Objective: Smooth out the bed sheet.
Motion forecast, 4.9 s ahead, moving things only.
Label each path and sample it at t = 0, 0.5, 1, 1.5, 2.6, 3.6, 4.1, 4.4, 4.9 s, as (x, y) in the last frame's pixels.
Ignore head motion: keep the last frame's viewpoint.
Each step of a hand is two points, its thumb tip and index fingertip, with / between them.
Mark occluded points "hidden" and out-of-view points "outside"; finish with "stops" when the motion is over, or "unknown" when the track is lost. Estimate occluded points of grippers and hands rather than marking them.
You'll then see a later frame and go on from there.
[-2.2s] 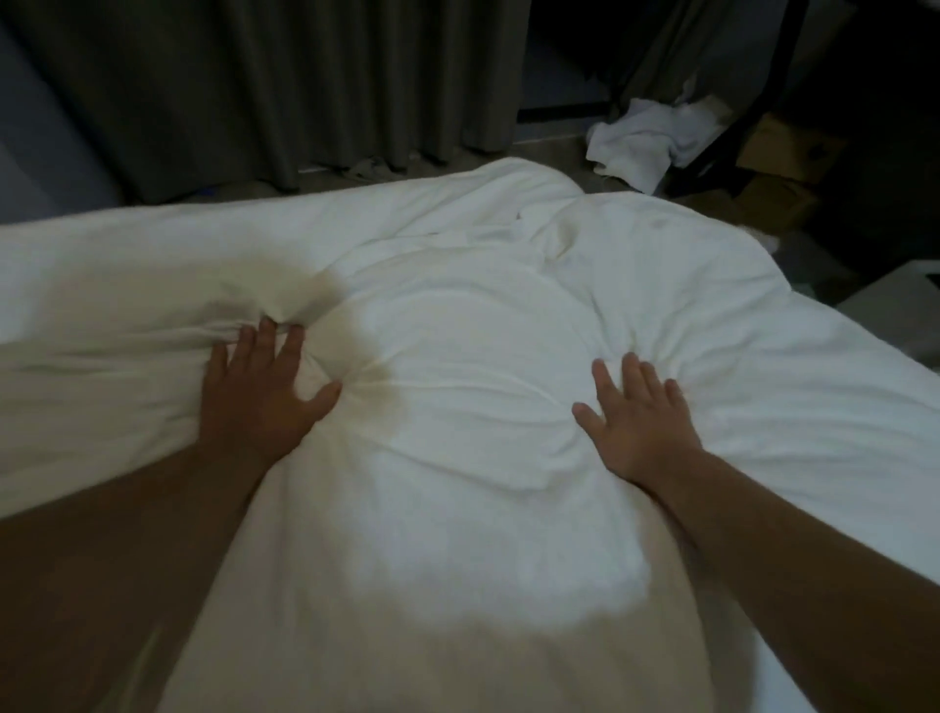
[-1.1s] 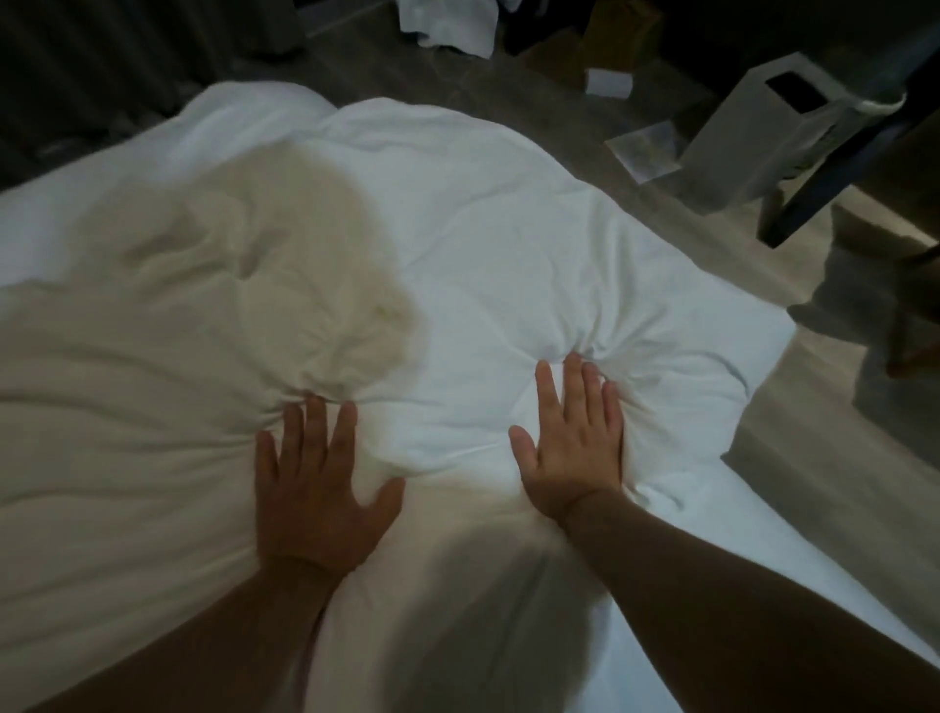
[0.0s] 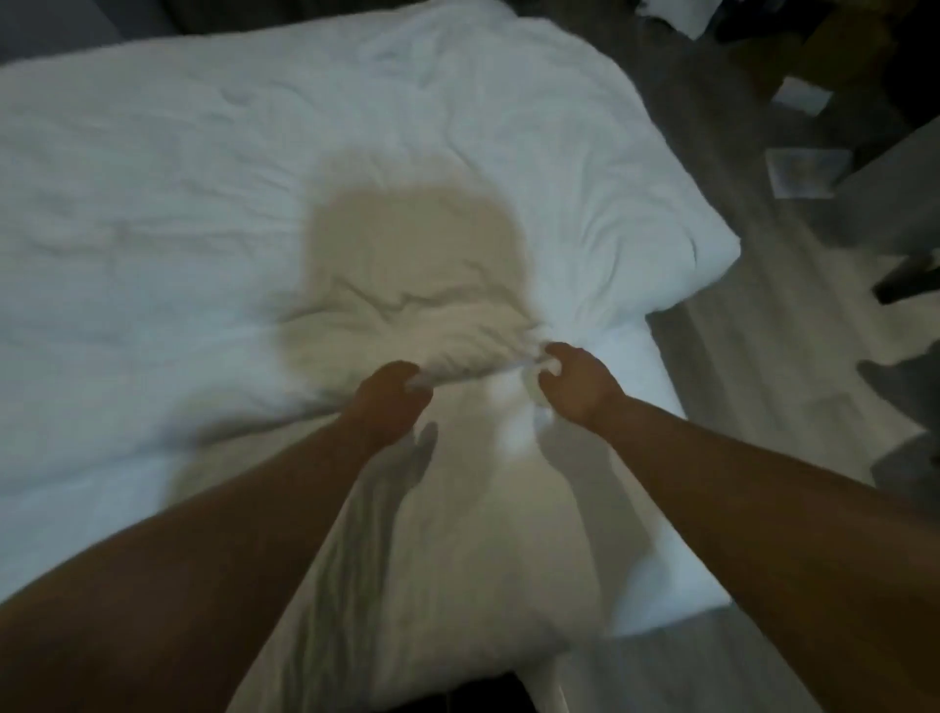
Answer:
white duvet: (294, 235) (463, 201) (463, 201) (463, 201) (463, 201) (463, 201) (463, 201) (463, 201) (419, 177)
left hand: (423, 387)/(411, 376) outside outside outside outside (846, 223)/(831, 243) (810, 183)/(807, 199) (817, 142)/(825, 139) (675, 208)/(675, 253)
right hand: (541, 376)/(546, 359) outside outside outside outside outside outside outside (568, 67)/(546, 65)

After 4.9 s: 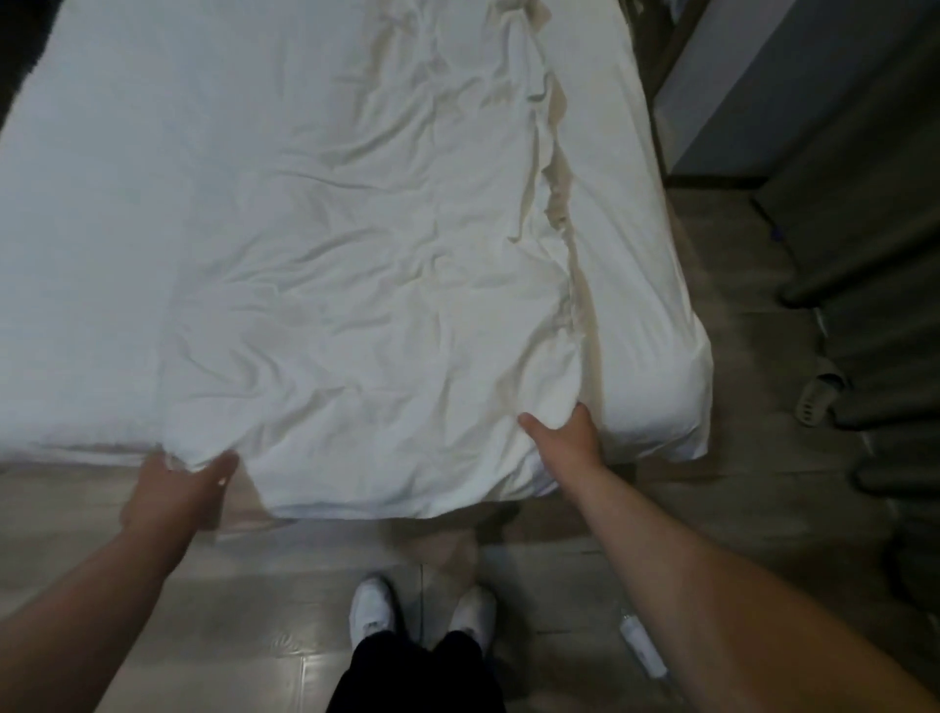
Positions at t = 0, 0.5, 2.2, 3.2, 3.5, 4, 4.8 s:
white duvet: (374, 206) (382, 227) outside (400, 37) (394, 25) outside (392, 23)
left hand: (243, 455)/(217, 462) (249, 436)/(237, 449) outside (261, 38)/(233, 77) (265, 49)/(239, 87) outside (342, 51)/(311, 14)
right hand: (518, 415)/(550, 408) (528, 424)/(582, 420) outside/(531, 1) (499, 57)/(529, 83) (487, 74)/(499, 100) outside (443, 56)/(470, 25)

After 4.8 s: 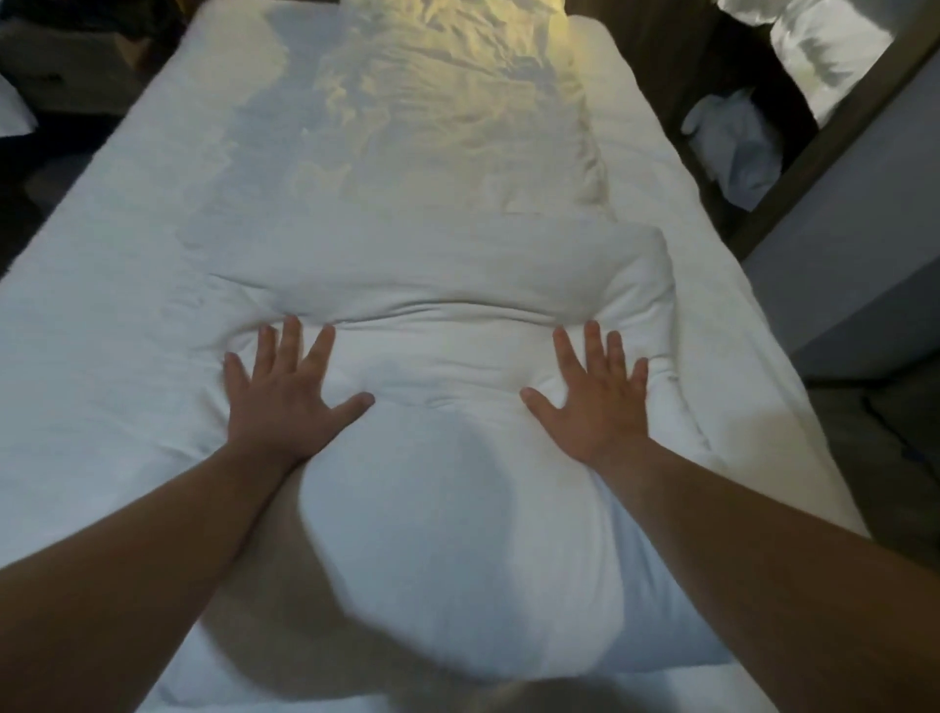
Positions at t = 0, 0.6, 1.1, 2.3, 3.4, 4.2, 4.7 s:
white duvet: (448, 353) (447, 332) (407, 261) stops
left hand: (369, 394)/(325, 331) (342, 399)/(316, 361) outside unknown
right hand: (525, 389)/(561, 333) (542, 407)/(568, 374) outside unknown

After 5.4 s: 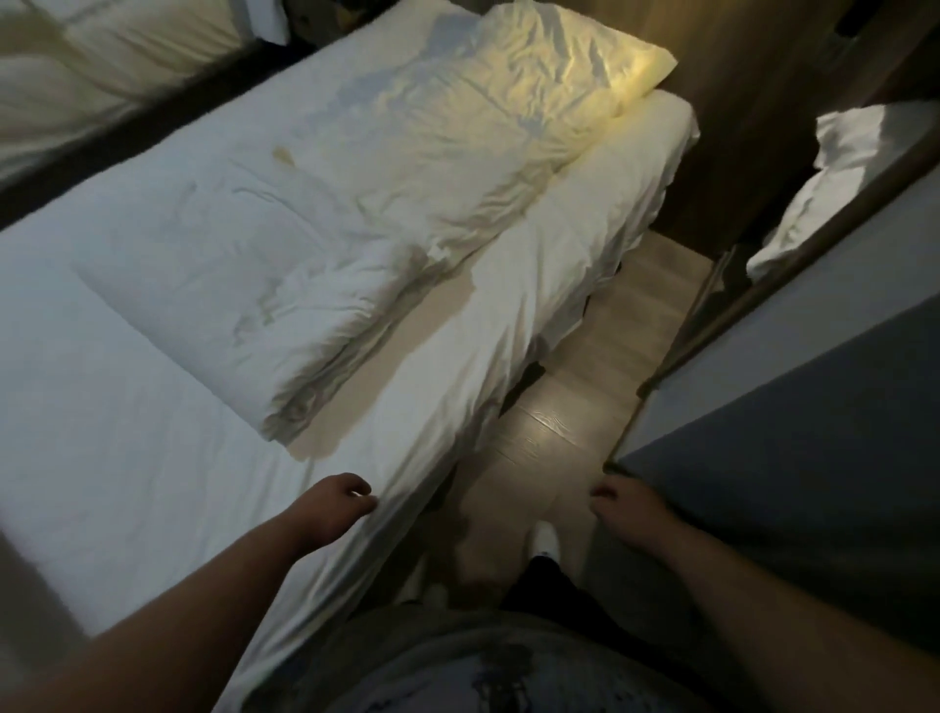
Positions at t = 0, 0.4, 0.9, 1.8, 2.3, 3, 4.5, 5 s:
white duvet: (374, 206) (374, 206) (374, 206) (369, 254) (372, 245) (464, 182) (474, 169) (511, 147)
left hand: (375, 497)/(368, 492) (443, 452)/(434, 450) (377, 361)/(369, 365) (358, 287)/(318, 275) (340, 216)/(296, 221) (480, 130)/(451, 124) (445, 52)/(447, 46) (520, 7)/outside
right hand: (597, 503)/(589, 501) (616, 398)/(610, 398) (507, 296)/(507, 299) (303, 197)/(325, 207) (335, 171)/(314, 146) (480, 87)/(475, 72) (508, 81)/(512, 83) (570, 30)/(575, 34)

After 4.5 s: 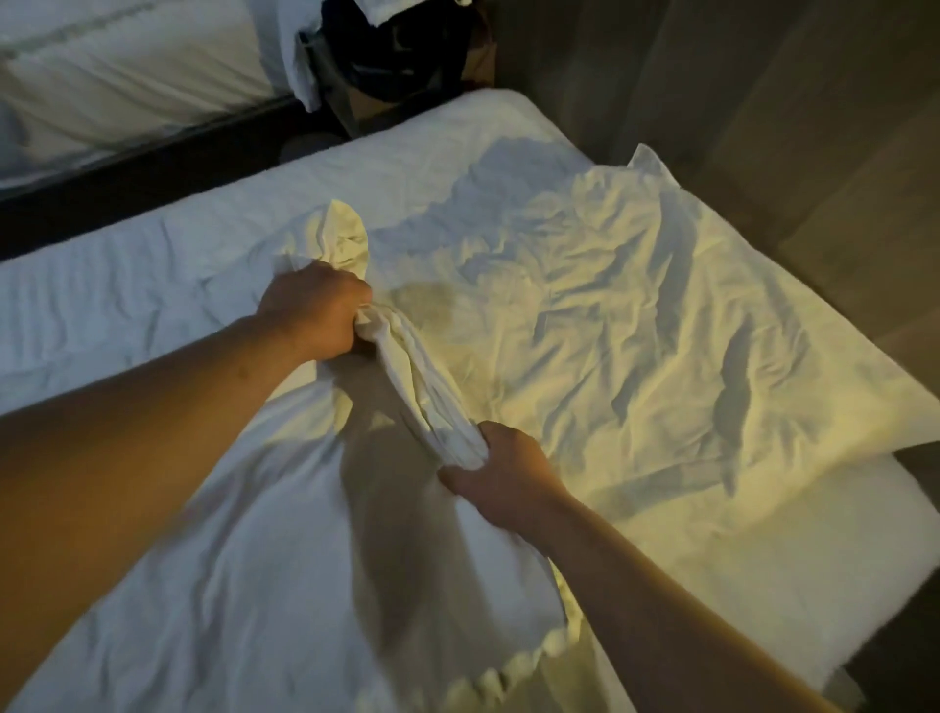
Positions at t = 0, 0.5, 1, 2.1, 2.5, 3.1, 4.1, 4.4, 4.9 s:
white duvet: (441, 441) (642, 340) (733, 321) (584, 317) (556, 298) (606, 333) (553, 365) (489, 417) (387, 410)
left hand: (350, 328)/(353, 321) (596, 231)/(595, 210) (756, 184)/(743, 172) (559, 282)/(511, 237) (550, 296)/(507, 251) (632, 330)/(590, 286) (700, 432)/(666, 377) (472, 448)/(430, 412) (172, 409)/(165, 411)
right hand: (440, 471)/(466, 456) (687, 333)/(703, 332) (843, 288)/(859, 285) (659, 182)/(676, 136) (627, 220)/(638, 195) (763, 324)/(766, 291) (778, 368)/(796, 339) (634, 382)/(635, 346) (348, 317)/(346, 284)

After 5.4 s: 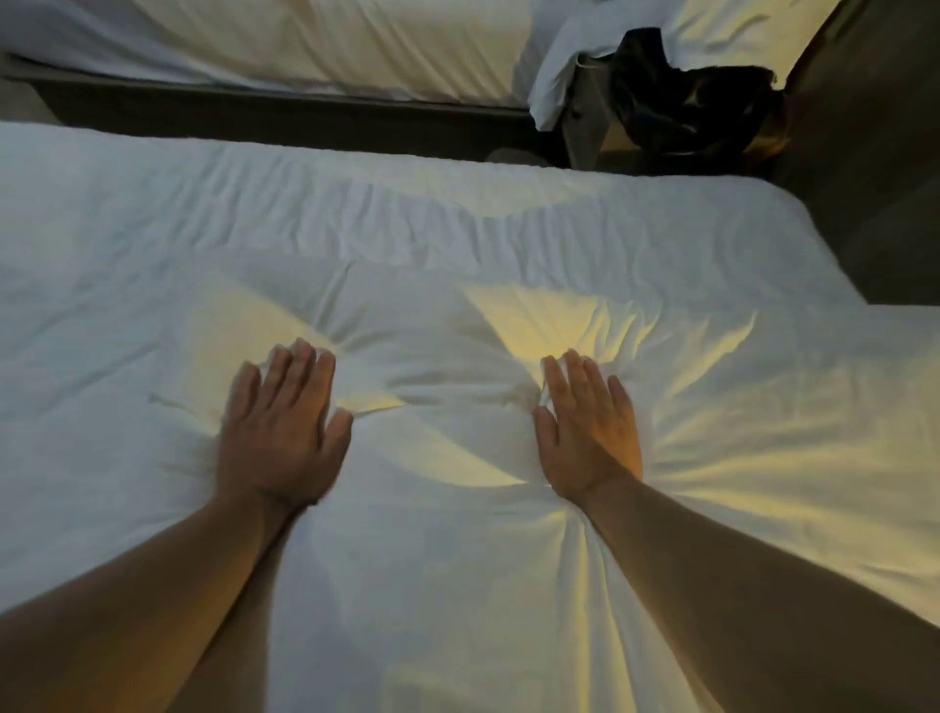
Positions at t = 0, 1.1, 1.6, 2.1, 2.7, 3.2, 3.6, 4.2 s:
white duvet: (558, 485) (548, 572) (579, 691) outside outside outside outside outside
left hand: (340, 415)/(318, 363) (241, 428)/(208, 381) (52, 627)/(117, 595) (823, 702)/(905, 681) (756, 370)/(699, 399) outside outside outside
right hand: (543, 410)/(551, 365) (521, 454)/(547, 410) (435, 605)/(483, 523) outside outside outside outside outside

